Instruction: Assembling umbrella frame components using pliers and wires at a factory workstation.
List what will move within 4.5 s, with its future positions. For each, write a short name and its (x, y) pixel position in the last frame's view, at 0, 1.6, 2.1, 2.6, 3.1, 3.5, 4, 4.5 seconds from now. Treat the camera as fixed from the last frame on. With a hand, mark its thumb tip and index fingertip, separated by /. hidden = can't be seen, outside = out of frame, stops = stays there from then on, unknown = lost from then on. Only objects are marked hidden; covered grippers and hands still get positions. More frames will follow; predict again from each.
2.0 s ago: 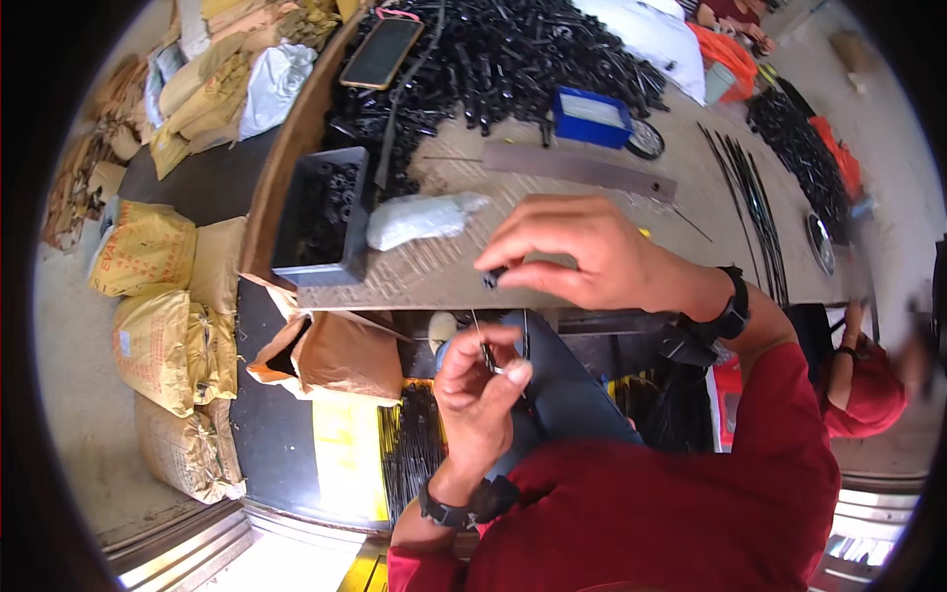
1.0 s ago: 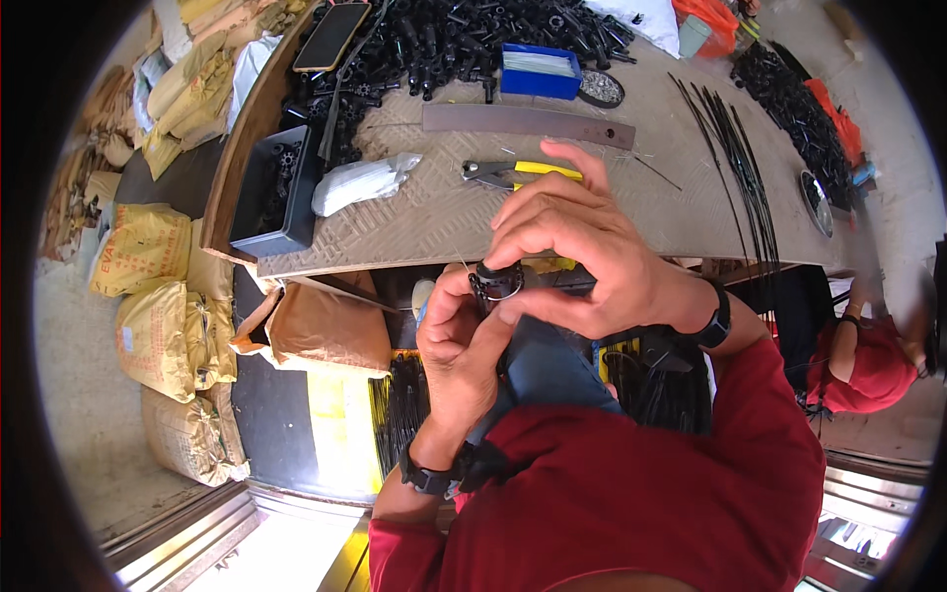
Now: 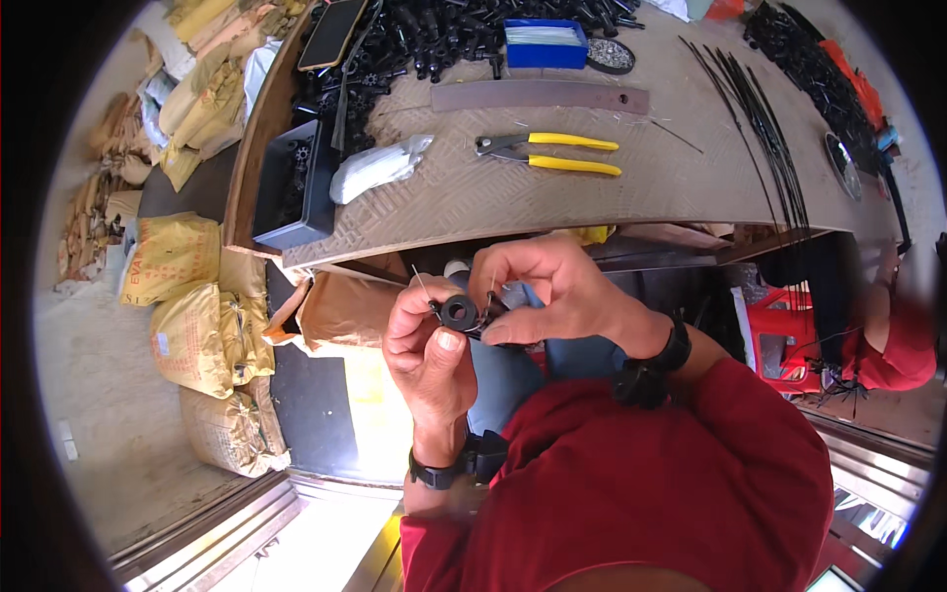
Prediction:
black umbrella frame assembly: (476, 321) (412, 369) (445, 410) (459, 387) (446, 388) (450, 376) (449, 371) (483, 413)
round black plastic notch cap: (459, 312) (400, 366) (416, 424) (422, 400) (430, 388) (436, 379) (434, 374) (472, 419)
yellow-handled cutting pliers: (539, 151) (539, 151) (539, 151) (539, 151) (548, 169) (521, 298) (524, 322) (560, 381)
left hand: (453, 340)/(441, 293) (415, 373)/(387, 340) (457, 423)/(420, 392) (437, 432)/(451, 371) (415, 418)/(472, 376) (419, 403)/(461, 362) (423, 399)/(450, 349) (529, 464)/(498, 380)
right hand: (491, 342)/(493, 305) (424, 374)/(412, 353) (462, 393)/(452, 384) (525, 224)/(520, 197) (554, 214)/(557, 225) (524, 260)/(496, 255) (538, 300)/(524, 281) (612, 391)/(576, 356)

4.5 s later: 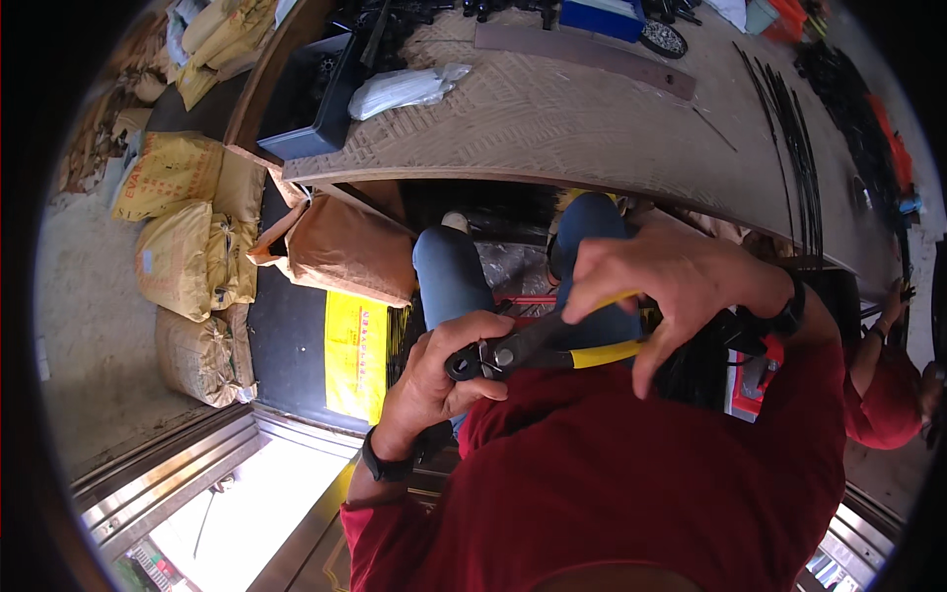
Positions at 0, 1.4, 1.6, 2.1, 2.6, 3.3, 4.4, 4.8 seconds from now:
black umbrella frame assembly: (473, 361) (454, 324) (444, 313) (469, 296) (465, 276) (500, 272) (475, 325) (465, 328)
round black plastic notch cap: (460, 366) (441, 328) (427, 314) (450, 298) (432, 285) (488, 270) (466, 325) (453, 329)
yellow-handled cutting pliers: (567, 336) (537, 282) (525, 277) (681, 23) (657, 11) (574, 107) (544, 239) (523, 256)
left hand: (516, 427)/(495, 326) (489, 356)/(476, 286) (410, 342)/(451, 255) (424, 318)/(474, 265) (409, 296)/(458, 255) (462, 276)/(512, 217) (453, 362)/(491, 296) (456, 355)/(479, 300)
right hand: (618, 360)/(585, 315) (582, 281)/(559, 266) (552, 287)/(539, 270) (671, 51)/(678, 51) (658, 37)/(667, 35) (565, 166)/(576, 146) (491, 330)/(489, 294) (473, 337)/(470, 304)

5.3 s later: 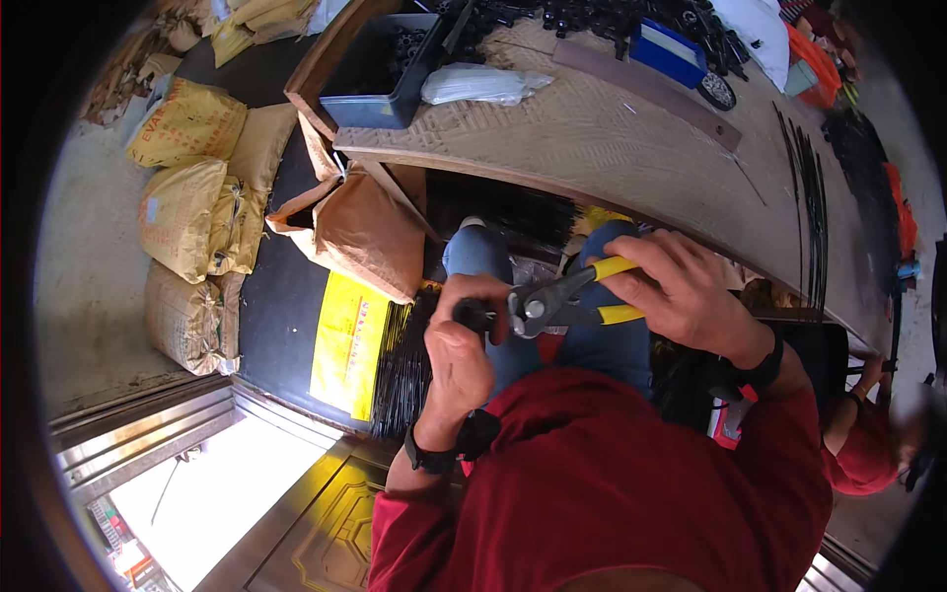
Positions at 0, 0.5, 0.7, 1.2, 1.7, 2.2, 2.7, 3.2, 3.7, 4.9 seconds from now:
black umbrella frame assembly: (482, 315) (494, 315) (496, 325) (510, 340) (442, 341) (364, 317) hidden hidden hidden hidden
round black plastic notch cap: (469, 312) (479, 314) (483, 324) (493, 340) (402, 331) (359, 305) hidden hidden hidden hidden
yellow-handled cutting pliers: (584, 296) (595, 282) (595, 289) (626, 325) (593, 265) (705, 148) stops
bundle of black umbrella ribs: (809, 200) (809, 200) (809, 200) (809, 200) (809, 200) (809, 200) (809, 200) (813, 224) (811, 210) (841, 78)
left hand: (438, 340)/(495, 293) (465, 343)/(510, 277) (484, 358)/(504, 272) (475, 369)/(529, 319) (365, 376)/(410, 262) (358, 317)/(358, 294) (417, 285)/(409, 268) (488, 318)/(487, 303) (494, 313)/(493, 302) (674, 243)/(673, 210)
right hand: (617, 286)/(612, 270) (639, 264)/(639, 238) (636, 290)/(648, 266) (665, 352)/(645, 331) (636, 289)/(633, 250) (744, 181)/(754, 154) (798, 225)/(826, 233) (809, 226)/(832, 244) (802, 236)/(808, 236) (807, 67)/(807, 73)

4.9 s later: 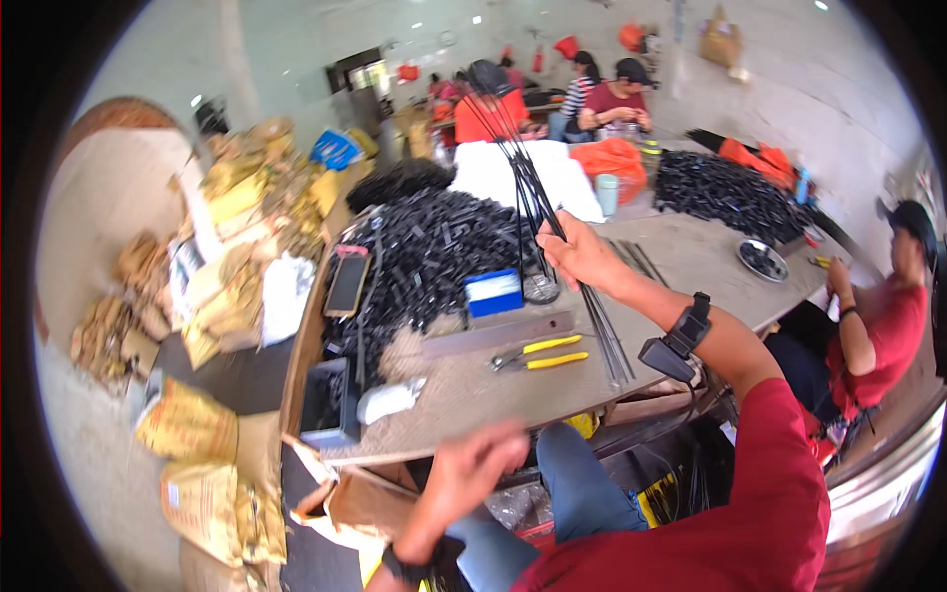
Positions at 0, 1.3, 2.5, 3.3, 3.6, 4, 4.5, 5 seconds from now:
bundle of black umbrella ribs: (555, 229) (460, 370) (435, 346) (434, 374) (473, 417) (464, 421) (476, 422) (476, 404)
left hand: (514, 441)/(511, 421) (473, 356)/(472, 327) (461, 349)/(458, 316) (457, 385)/(460, 366) (467, 380)/(473, 370) (448, 428)/(444, 363) (488, 449)/(491, 407) (496, 448)/(490, 392)
right hand: (545, 240)/(550, 241) (656, 317)/(657, 315) (476, 374)/(482, 384) (502, 444)/(482, 453) (522, 436)/(502, 443) (488, 467)/(478, 471) (524, 486)/(523, 476) (493, 288)/(497, 284)

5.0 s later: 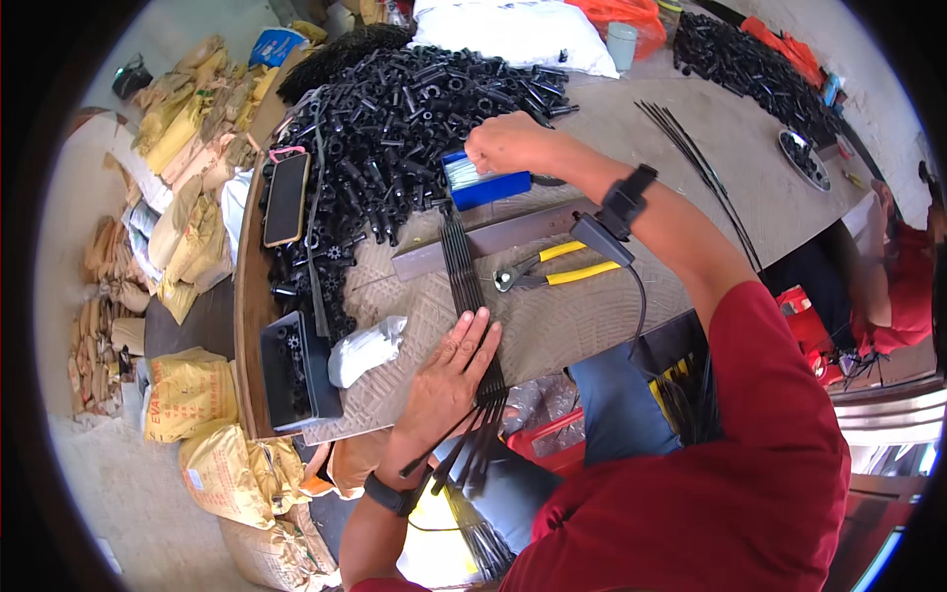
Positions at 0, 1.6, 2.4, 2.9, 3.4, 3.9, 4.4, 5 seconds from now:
bundle of black umbrella ribs: (482, 355) (466, 354) (480, 361) (488, 371) (493, 381) stops
thin silver wire: hidden hidden (448, 219) (446, 225) (456, 228) (466, 231) (458, 231) (455, 234)
left hand: (514, 401)/(499, 327) (486, 401)/(473, 332) (464, 381)/(490, 324) (503, 384)/(493, 323) (518, 407)/(493, 334) (523, 414)/(491, 339) (518, 409)/(490, 337) (517, 407)/(495, 336)
right hand: (485, 168)/(490, 161) (490, 219)/(471, 220) (465, 223)/(461, 218) (471, 215)/(471, 212) (497, 161)/(498, 160) (493, 221)/(476, 225) stops

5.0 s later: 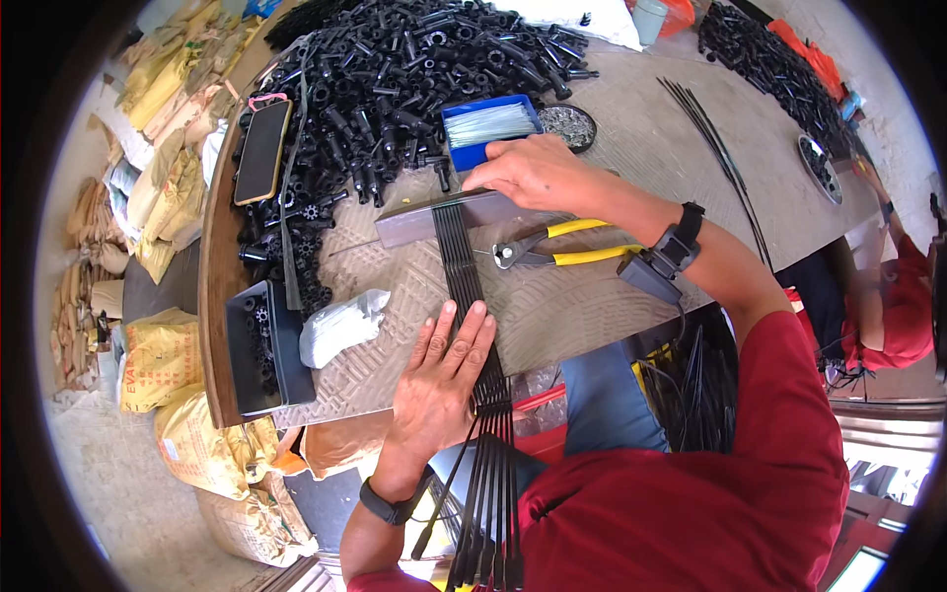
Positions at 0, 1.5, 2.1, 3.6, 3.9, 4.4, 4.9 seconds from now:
bundle of black umbrella ribs: (487, 370) (478, 358) (481, 354) (502, 433) (523, 469) (531, 459) (512, 453)
thin silver wire: hidden hidden hidden (556, 471) (518, 460) (514, 452) (507, 510)
left hand: (509, 400)/(490, 321) (514, 411)/(483, 324) (509, 381)/(486, 316) (520, 483)/(460, 333) (520, 459)/(523, 400) (523, 449)/(531, 389) (530, 472)/(517, 402)
right hand: (499, 185)/(476, 189) (461, 195)/(448, 178) (497, 125)/(496, 124) (628, 430)/(612, 427) (589, 413)/(556, 464) (578, 417)/(559, 447) (569, 489)/(572, 487)

